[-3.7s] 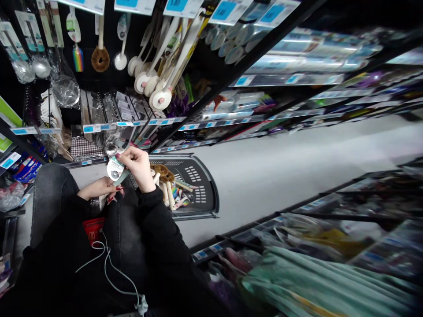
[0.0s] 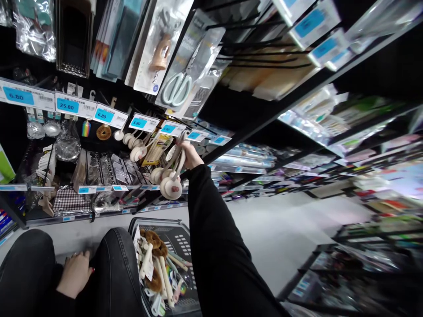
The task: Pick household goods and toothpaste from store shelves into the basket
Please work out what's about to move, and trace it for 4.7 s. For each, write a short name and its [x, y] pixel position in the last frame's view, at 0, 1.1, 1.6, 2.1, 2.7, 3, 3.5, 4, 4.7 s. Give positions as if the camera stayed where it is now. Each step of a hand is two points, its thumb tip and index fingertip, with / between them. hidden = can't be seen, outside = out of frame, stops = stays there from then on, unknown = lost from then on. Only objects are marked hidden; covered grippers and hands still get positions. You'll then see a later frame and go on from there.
cream dish brush with pink knob: hidden hidden [165, 216] outside outside outside outside outside outside
cream dish brush with pink knob: hidden hidden [154, 206] outside outside outside outside outside outside
cream dish brush with pink knob: hidden hidden [161, 213] outside [95, 305] outside outside outside [97, 316]
left hand: [87, 268]/[88, 253] [86, 270]/[87, 255] [101, 247]/[102, 238] outside/[120, 282] [110, 273]/[106, 276] [113, 285]/[117, 285] [115, 302]/[130, 310] [115, 306]/[129, 314] [111, 291]/[123, 301]

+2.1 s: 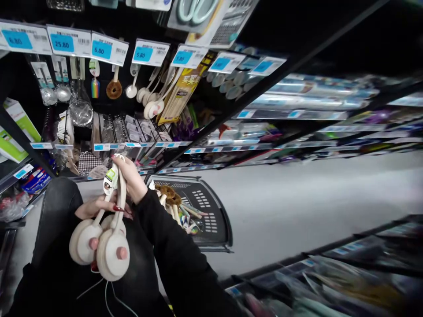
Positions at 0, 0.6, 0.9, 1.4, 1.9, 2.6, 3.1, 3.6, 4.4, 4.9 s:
cream dish brush with pink knob: [116, 232] [128, 241] [131, 232] [128, 227] [129, 229] [125, 223] [125, 223] [125, 224] [137, 224] hidden
cream dish brush with pink knob: [96, 224] [104, 219] [106, 223] [106, 228] [105, 229] [104, 226] [104, 225] [104, 227] [110, 224] [107, 213]
left hand: [124, 210]/[130, 199] [122, 194]/[119, 196] [125, 201]/[128, 201] [127, 210]/[137, 214] [126, 211]/[136, 216] [123, 204]/[131, 209] [124, 205]/[132, 208] [125, 206]/[132, 211] [126, 205]/[134, 209] [117, 188]/[123, 188]
right hand: [111, 155]/[115, 161] [134, 172]/[136, 177] [143, 165]/[144, 169] [158, 155]/[160, 158] [156, 159]/[158, 156] [148, 182]/[144, 188] [151, 181]/[145, 181] [143, 169]/[144, 175] [154, 186]/[154, 186] unknown

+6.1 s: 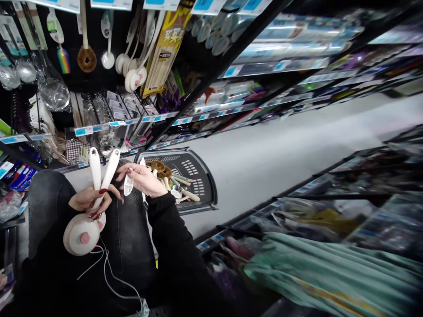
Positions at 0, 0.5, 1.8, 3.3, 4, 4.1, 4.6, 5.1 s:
left hand: [105, 190]/[118, 199] [104, 193]/[114, 202] [111, 199]/[118, 207] [96, 168]/[102, 180] [108, 180]/[104, 184] [107, 177]/[105, 182] [105, 176]/[107, 183] [103, 173]/[106, 181]
right hand: [127, 170]/[121, 172] [126, 175]/[125, 175] [117, 177]/[119, 182] [158, 178]/[155, 169] [117, 160]/[118, 167] [124, 161]/[122, 166] [122, 171]/[126, 180] [109, 174]/[112, 178]

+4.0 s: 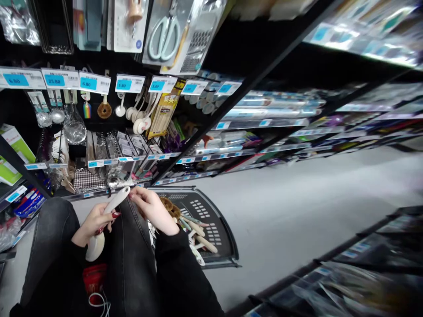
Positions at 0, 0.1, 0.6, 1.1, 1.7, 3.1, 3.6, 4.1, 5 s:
cream dish brush with pink knob: [103, 220] [103, 221] [107, 224] [104, 225] [137, 226] hidden hidden hidden hidden
cream dish brush with pink knob: [147, 116] [147, 116] [147, 116] [147, 116] [147, 116] hidden [146, 122] [161, 132] [134, 214]
cream dish brush with pink knob: hidden hidden hidden hidden hidden hidden [140, 120] [154, 127] [123, 201]
left hand: [118, 213]/[113, 216] [117, 210]/[115, 214] [116, 208]/[116, 216] [115, 205]/[116, 214] [132, 230]/[132, 220] [106, 215]/[107, 210] [107, 213]/[109, 209] [106, 214]/[107, 210] [106, 197]/[115, 192]
right hand: [129, 194]/[129, 201] [137, 196]/[134, 200] [134, 205]/[137, 214] [122, 206]/[123, 211] [156, 227]/[154, 226] unknown

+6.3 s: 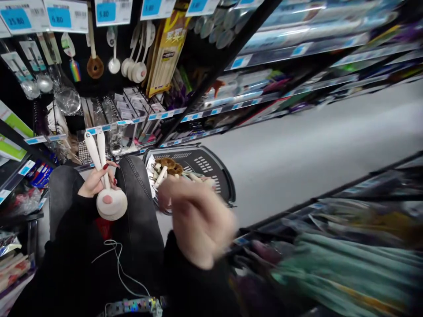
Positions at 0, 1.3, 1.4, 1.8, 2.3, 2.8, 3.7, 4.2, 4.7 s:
cream dish brush with pink knob: [108, 186] [101, 187] [101, 187] [99, 185] [99, 186] [107, 189] hidden hidden hidden
cream dish brush with pink knob: [108, 182] [98, 184] [98, 184] [97, 182] [100, 185] [103, 189] [99, 169] [110, 175] [110, 174]
left hand: [110, 168]/[114, 166] [105, 166]/[114, 167] [104, 166]/[114, 169] [100, 179]/[109, 187] unknown
right hand: [146, 179]/[140, 185] [123, 156]/[113, 163] [125, 156]/[113, 163] [119, 160]/[124, 152] [131, 149]/[114, 164] [110, 167]/[111, 166] unknown

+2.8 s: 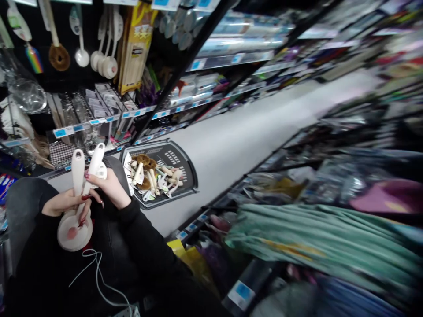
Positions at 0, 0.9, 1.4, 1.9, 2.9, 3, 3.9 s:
cream dish brush with pink knob: [78, 203] [73, 179] [86, 185] [85, 183] [83, 173] [82, 173] [82, 181]
left hand: [89, 198]/[100, 203] [74, 163]/[86, 168] [78, 166]/[89, 182] [93, 176]/[92, 180] [83, 173]/[87, 175] [84, 173]/[88, 177] [85, 168]/[92, 173]

